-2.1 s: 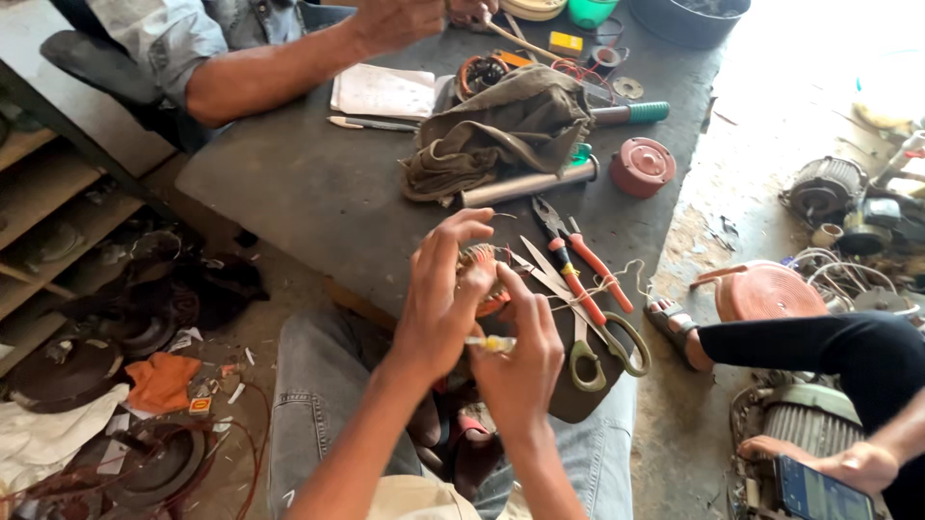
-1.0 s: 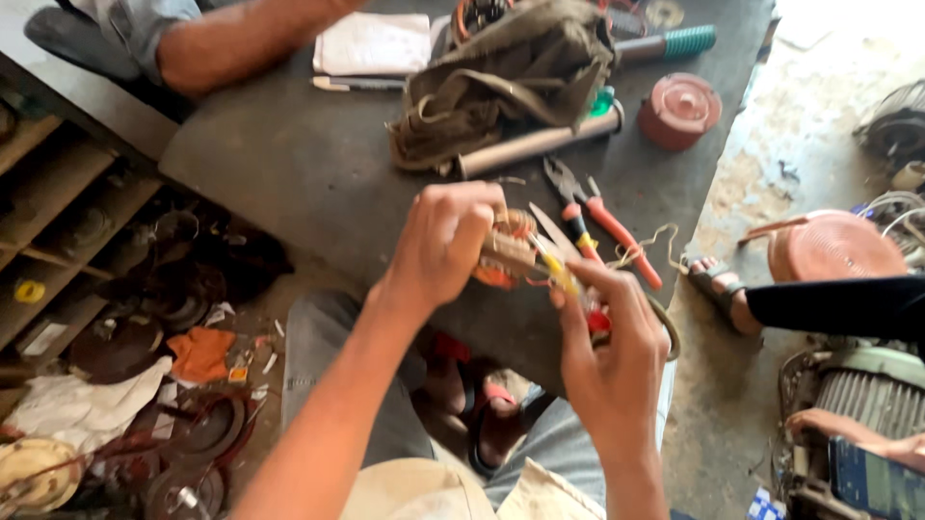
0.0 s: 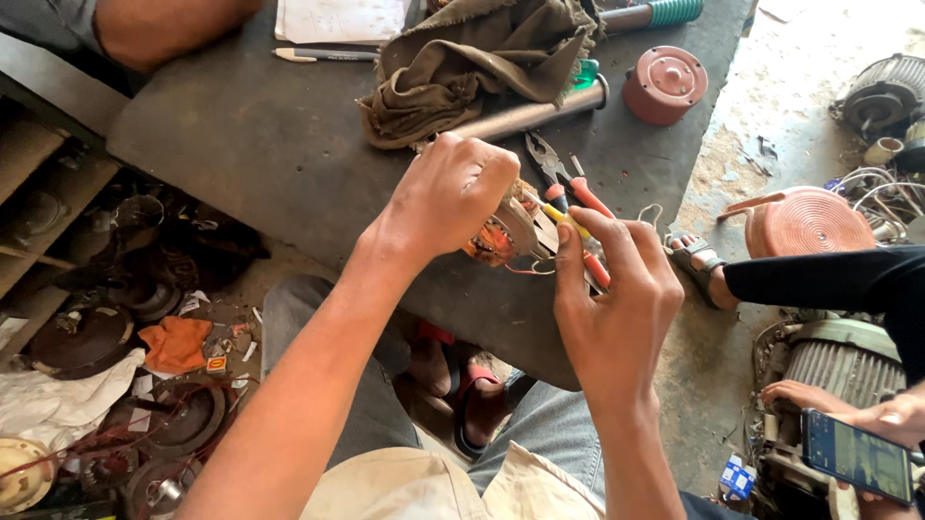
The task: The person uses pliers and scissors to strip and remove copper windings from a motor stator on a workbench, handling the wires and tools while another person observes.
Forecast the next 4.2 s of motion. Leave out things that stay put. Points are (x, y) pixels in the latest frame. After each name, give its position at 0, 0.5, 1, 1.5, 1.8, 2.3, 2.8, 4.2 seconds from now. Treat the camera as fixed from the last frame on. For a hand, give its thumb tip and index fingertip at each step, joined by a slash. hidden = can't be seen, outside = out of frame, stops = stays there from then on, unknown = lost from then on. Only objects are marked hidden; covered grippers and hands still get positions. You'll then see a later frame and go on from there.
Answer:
copper-wound motor stator: (503, 224) (503, 227) (493, 228) (494, 239) (483, 245) (493, 249) stops
yellow and red tester screwdriver: (577, 231) (557, 233) (553, 244) (546, 253) (544, 254) (552, 269) (560, 255) (562, 263)
left hand: (511, 177)/(489, 179) (509, 190)/(487, 187) (494, 184)/(475, 188) (487, 216)/(473, 212) (488, 228)/(465, 219) (485, 222)/(487, 214) (487, 220)/(498, 209) (488, 211)/(488, 210)
right hand: (569, 228)/(571, 203) (558, 234)/(563, 217) (547, 242)/(554, 220) (543, 246)/(544, 241) (534, 253)/(546, 232) (544, 260)/(552, 253) (548, 259)/(557, 242) (551, 262)/(568, 249)

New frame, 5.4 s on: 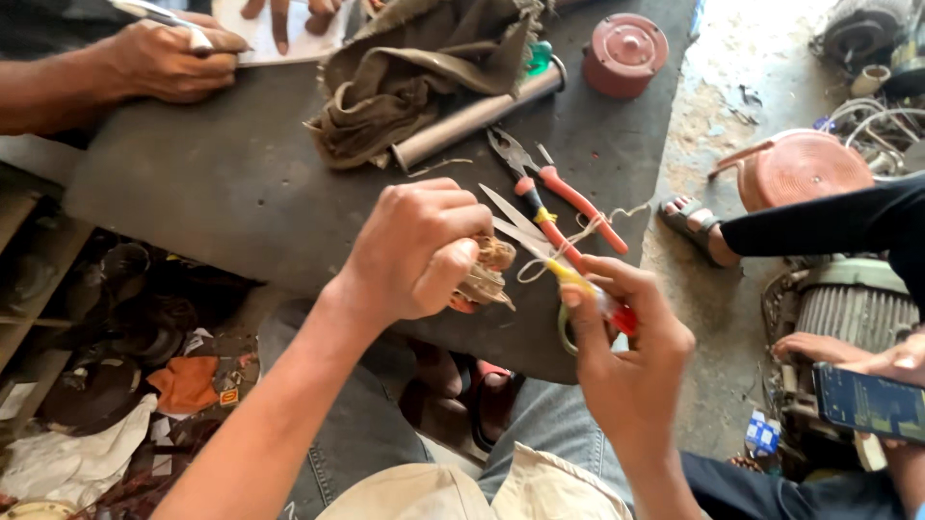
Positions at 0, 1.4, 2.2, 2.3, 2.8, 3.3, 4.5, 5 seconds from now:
copper-wound motor stator: (477, 270) (478, 246) (486, 241) (484, 240) (480, 241) (482, 231) (464, 239) (472, 236)
yellow and red tester screwdriver: (581, 286) (551, 244) (564, 247) (561, 246) (559, 228) (561, 215) (536, 233) (548, 239)
left hand: (473, 251)/(471, 239) (463, 212)/(466, 210) (481, 205)/(464, 203) (486, 203)/(460, 201) (475, 197)/(476, 202) (480, 193)/(469, 189) (461, 208)/(439, 204) (476, 201)/(454, 195)
right hand: (571, 286)/(591, 263) (540, 239)/(551, 231) (550, 250)/(562, 233) (548, 249)/(562, 231) (547, 233)/(555, 219) (555, 226)/(558, 207) (525, 239)/(536, 218) (538, 242)/(548, 230)

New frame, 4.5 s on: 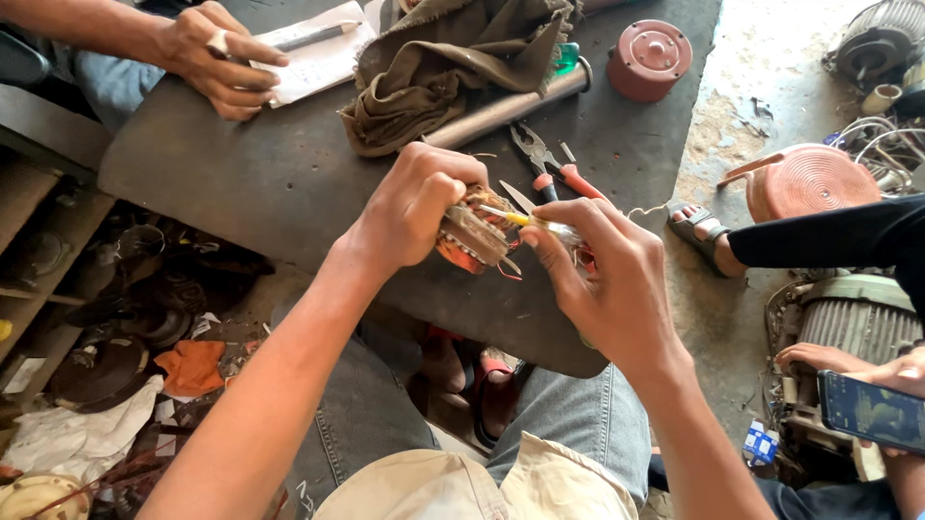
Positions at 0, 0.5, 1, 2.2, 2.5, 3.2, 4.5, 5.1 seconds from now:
copper-wound motor stator: (471, 230) (478, 228) (490, 232) (480, 233) (477, 233) (472, 234) (490, 265) (501, 279)
yellow and red tester screwdriver: (541, 225) (552, 231) (559, 225) (551, 213) (532, 217) (527, 215) (551, 234) (542, 252)
left hand: (470, 200)/(449, 195) (484, 195)/(463, 188) (486, 185)/(477, 198) (481, 204)/(466, 200) (476, 203)/(462, 201) (468, 202)/(452, 195) (479, 252)/(482, 238) (494, 302)/(497, 266)
right hand: (529, 231)/(541, 211) (542, 234)/(552, 222) (557, 228)/(563, 213) (544, 217)/(544, 203) (542, 224)/(541, 210) (534, 212)/(540, 207) (511, 219)/(523, 221) (521, 260)/(518, 254)

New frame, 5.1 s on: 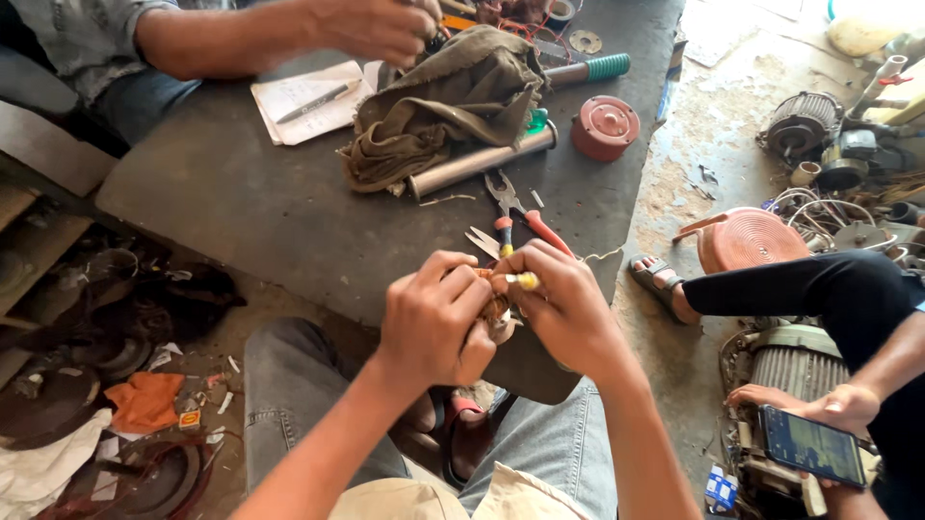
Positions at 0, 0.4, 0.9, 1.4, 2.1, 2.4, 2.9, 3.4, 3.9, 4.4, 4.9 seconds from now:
copper-wound motor stator: (490, 303) (493, 303) (478, 315) (456, 255) (456, 246) (451, 246) (452, 242) (452, 247) (455, 235) (461, 253) (464, 247)
yellow and red tester screwdriver: (526, 280) (542, 325) (528, 334) (552, 324) (532, 295) (526, 290) (509, 286) (530, 293) (523, 308) (521, 319) (521, 320)
left hand: (484, 323)/(486, 291) (494, 314)/(487, 284) (482, 337)/(481, 316) (475, 284)/(468, 265) (491, 269)/(472, 246) (491, 269)/(479, 242) (488, 267)/(465, 250) (487, 273)/(478, 230) (497, 246)/(489, 239) (457, 240)/(450, 251) (471, 251)/(473, 226)
right hand: (507, 287)/(505, 281) (519, 304)/(521, 294) (506, 302)/(509, 295) (529, 292)/(537, 287) (521, 294)/(530, 264) (518, 293)/(519, 261) (512, 300)/(505, 264) (522, 296)/(532, 269) (517, 319)/(532, 295) (515, 332)/(528, 308) (516, 332)/(529, 308)

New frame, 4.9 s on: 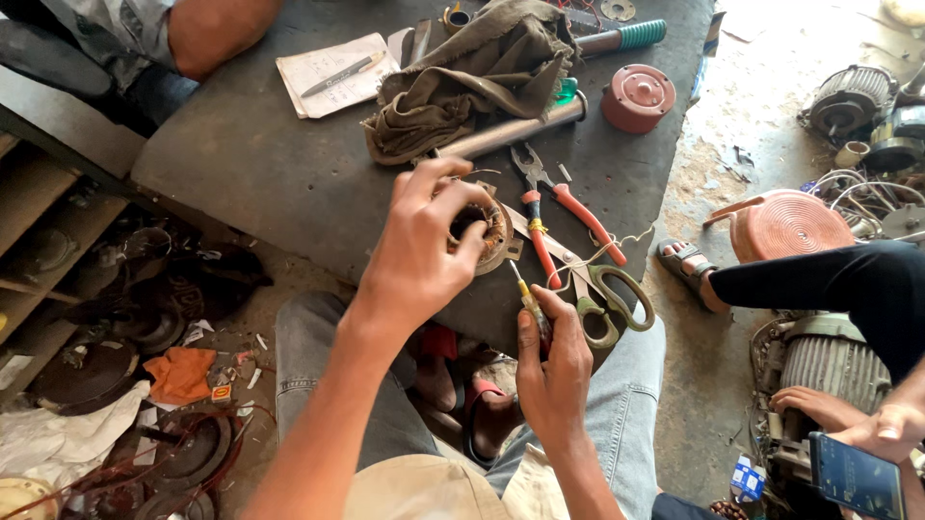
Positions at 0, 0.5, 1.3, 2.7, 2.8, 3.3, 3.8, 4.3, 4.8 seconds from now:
copper-wound motor stator: (474, 227) (478, 232) (477, 252) (470, 230) stops
yellow and red tester screwdriver: (530, 303) (526, 302) (525, 305) (542, 308) (543, 305) (541, 297) (530, 281) stops
left hand: (481, 230)/(483, 206) (493, 224)/(527, 192) (493, 233)/(511, 213) (493, 235)/(465, 177) (505, 268)/(465, 192) (498, 271)/(485, 228) (503, 256)/(471, 195) (501, 256)/(489, 191) (499, 258)/(488, 190)
right hand: (524, 315)/(538, 291) (524, 315)/(531, 292) (523, 316)/(530, 291) (533, 315)/(561, 292) (530, 311)/(555, 291) (527, 299)/(546, 281) (518, 275)/(526, 250) (512, 275)/(520, 252) (510, 274)/(517, 253)

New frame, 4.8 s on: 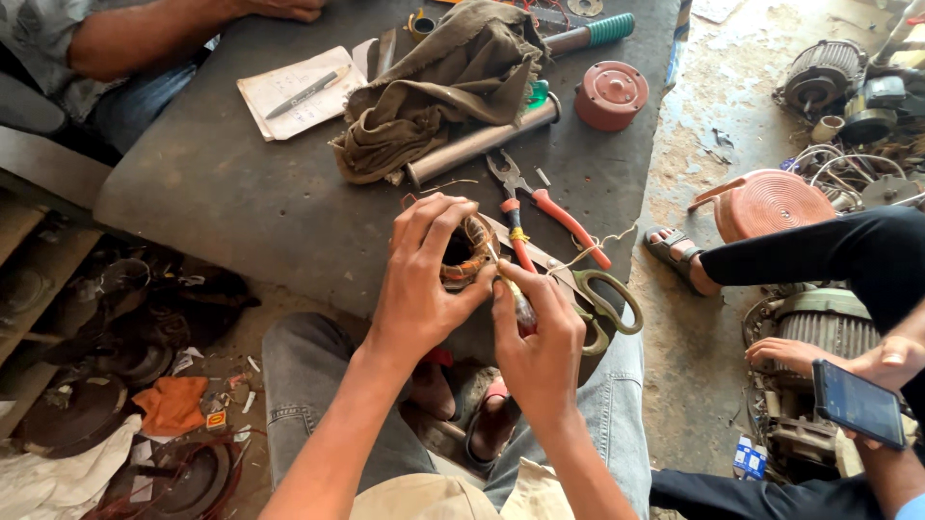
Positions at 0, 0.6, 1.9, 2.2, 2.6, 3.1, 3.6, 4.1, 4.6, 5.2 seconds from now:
copper-wound motor stator: (461, 248) (461, 246) (434, 249) (428, 244) (429, 246) (430, 247) (432, 245) (448, 240) stops
yellow and red tester screwdriver: (515, 292) (507, 295) (507, 225) (491, 220) (488, 212) (476, 221) (508, 284) (490, 290) (475, 276) (479, 276)
left hand: (488, 269)/(470, 201) (486, 269)/(470, 199) (444, 252)/(432, 197) (443, 253)/(434, 196) (442, 255)/(431, 201) (445, 258)/(434, 201) (448, 254)/(434, 198) (467, 257)/(430, 199) (458, 250)/(424, 199) (454, 251)/(424, 200)
right hand: (501, 285)/(506, 262) (492, 288)/(500, 265) (503, 233)/(498, 207) (490, 233)/(478, 206) (494, 231)/(474, 208) (477, 228)/(459, 223) (496, 283)/(501, 260) (473, 277)/(478, 253) (466, 268)/(473, 251) (467, 273)/(470, 246)

